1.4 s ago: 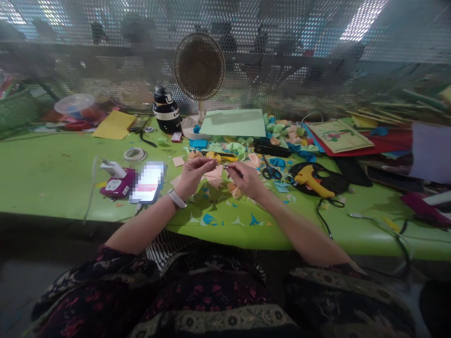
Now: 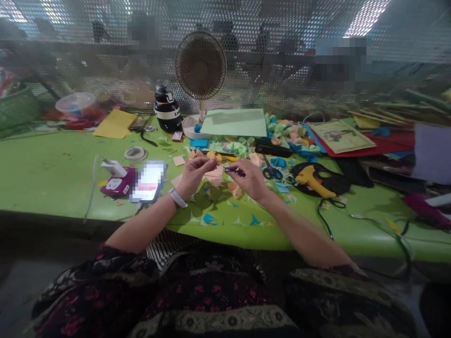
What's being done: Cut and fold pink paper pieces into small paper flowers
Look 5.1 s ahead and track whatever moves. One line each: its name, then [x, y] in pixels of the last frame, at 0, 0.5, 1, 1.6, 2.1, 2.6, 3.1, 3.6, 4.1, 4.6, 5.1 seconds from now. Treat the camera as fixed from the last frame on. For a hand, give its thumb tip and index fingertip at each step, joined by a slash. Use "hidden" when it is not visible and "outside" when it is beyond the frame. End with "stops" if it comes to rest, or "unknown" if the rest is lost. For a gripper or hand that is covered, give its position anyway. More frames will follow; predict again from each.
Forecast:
dark pen: [236, 172] [236, 171] [236, 171] [244, 163] [239, 173] [237, 176] [236, 175] [237, 176] [237, 176] [236, 175] [262, 164]
left hand: [216, 161]/[214, 163] [216, 161]/[215, 163] [215, 161]/[214, 164] [216, 162]/[215, 164] [224, 176]/[222, 175] [225, 178]/[224, 176] [224, 178]/[223, 175] [223, 176]/[224, 173] [224, 178]/[226, 167] [224, 175]/[224, 170] [223, 175]/[222, 173]
right hand: [225, 171]/[227, 172] [225, 171]/[226, 171] [225, 171]/[228, 172] [234, 163]/[239, 161] [228, 172]/[223, 168] [231, 177]/[223, 172] [231, 176]/[224, 172] [231, 176]/[224, 172] [231, 176]/[224, 173] [230, 175]/[224, 172] [258, 168]/[260, 171]

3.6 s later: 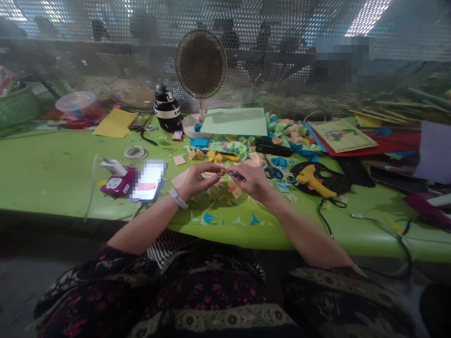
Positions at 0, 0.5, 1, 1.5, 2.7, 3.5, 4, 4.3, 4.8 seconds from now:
dark pen: [237, 176] [237, 175] [237, 175] [262, 163] hidden hidden hidden hidden hidden
small pink paper petal piece: [236, 192] [236, 192] [236, 192] [236, 192] [240, 187] [236, 171] [230, 174] [227, 175] [227, 177]
left hand: [223, 175]/[225, 172] [224, 177]/[227, 167] [224, 174]/[225, 170] [223, 174]/[222, 173] [224, 180]/[226, 170] [226, 178]/[224, 171] [219, 163]/[213, 163] stops
right hand: [231, 175]/[224, 171] [231, 176]/[224, 173] [230, 174]/[224, 172] [259, 168]/[261, 170] [243, 183]/[245, 182] [233, 167]/[236, 171] [234, 174]/[232, 175] [232, 178]/[227, 177] [232, 180]/[228, 180]

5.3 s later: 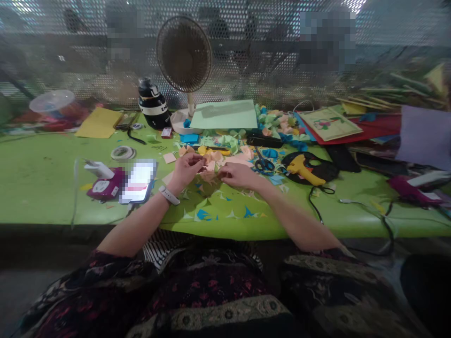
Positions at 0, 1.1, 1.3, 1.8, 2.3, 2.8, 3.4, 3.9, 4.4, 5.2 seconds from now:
yellow hot glue gun: [303, 170] [303, 170] [303, 170] [303, 170] [300, 167] [299, 164] [319, 151] [274, 143] [244, 157] [237, 163]
small pink paper flower: [209, 164] [210, 166] [212, 166] [211, 161] [210, 161] [212, 159] [213, 159] [211, 155] [210, 156] [213, 159]
right hand: [223, 179]/[218, 178] [230, 185]/[226, 184] [231, 183]/[226, 180] [265, 153]/[265, 152] [299, 175]/[304, 171] [298, 175]/[301, 169] [314, 157]/[322, 152] [263, 156]/[265, 153] [233, 170]/[235, 170] [226, 174]/[224, 166]

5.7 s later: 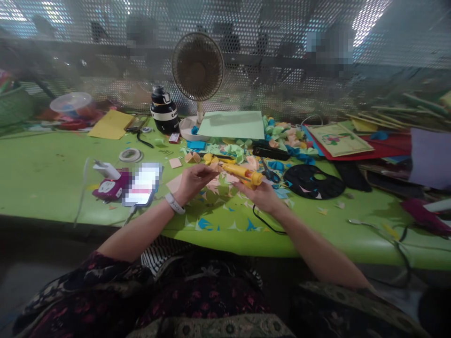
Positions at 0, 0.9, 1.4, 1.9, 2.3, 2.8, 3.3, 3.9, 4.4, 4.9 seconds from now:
yellow hot glue gun: [244, 174] [242, 174] [242, 174] [253, 170] [304, 149] [304, 179] [303, 186] stops
small pink paper petal piece: hidden hidden hidden hidden hidden hidden hidden [237, 188] [227, 177] [226, 178]
left hand: [219, 175]/[213, 177] [218, 174]/[213, 177] [218, 174]/[213, 176] [217, 174]/[213, 175] [218, 171]/[215, 174] [218, 168]/[212, 170] [217, 169]/[212, 171] [219, 169]/[213, 172] [223, 179]/[218, 174] [224, 183]/[220, 175]
right hand: [231, 184]/[229, 174] [232, 183]/[230, 174] [232, 184]/[231, 176] [238, 178]/[238, 170] [284, 154]/[285, 154] [296, 187]/[308, 177] [249, 194]/[246, 195] [239, 191]/[239, 193] [229, 184]/[229, 185] [226, 183]/[226, 184]

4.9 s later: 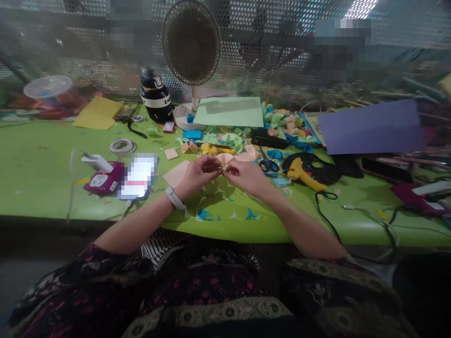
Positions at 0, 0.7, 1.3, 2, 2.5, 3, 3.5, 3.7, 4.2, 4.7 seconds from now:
right hand: [225, 174]/[225, 175] [222, 175]/[222, 171] [222, 171]/[225, 172] [228, 166]/[227, 168] [228, 167]/[226, 169] [228, 166]/[227, 168] [228, 167]/[226, 169] [228, 166]/[226, 169] [227, 166]/[227, 170] [230, 167]/[233, 161]

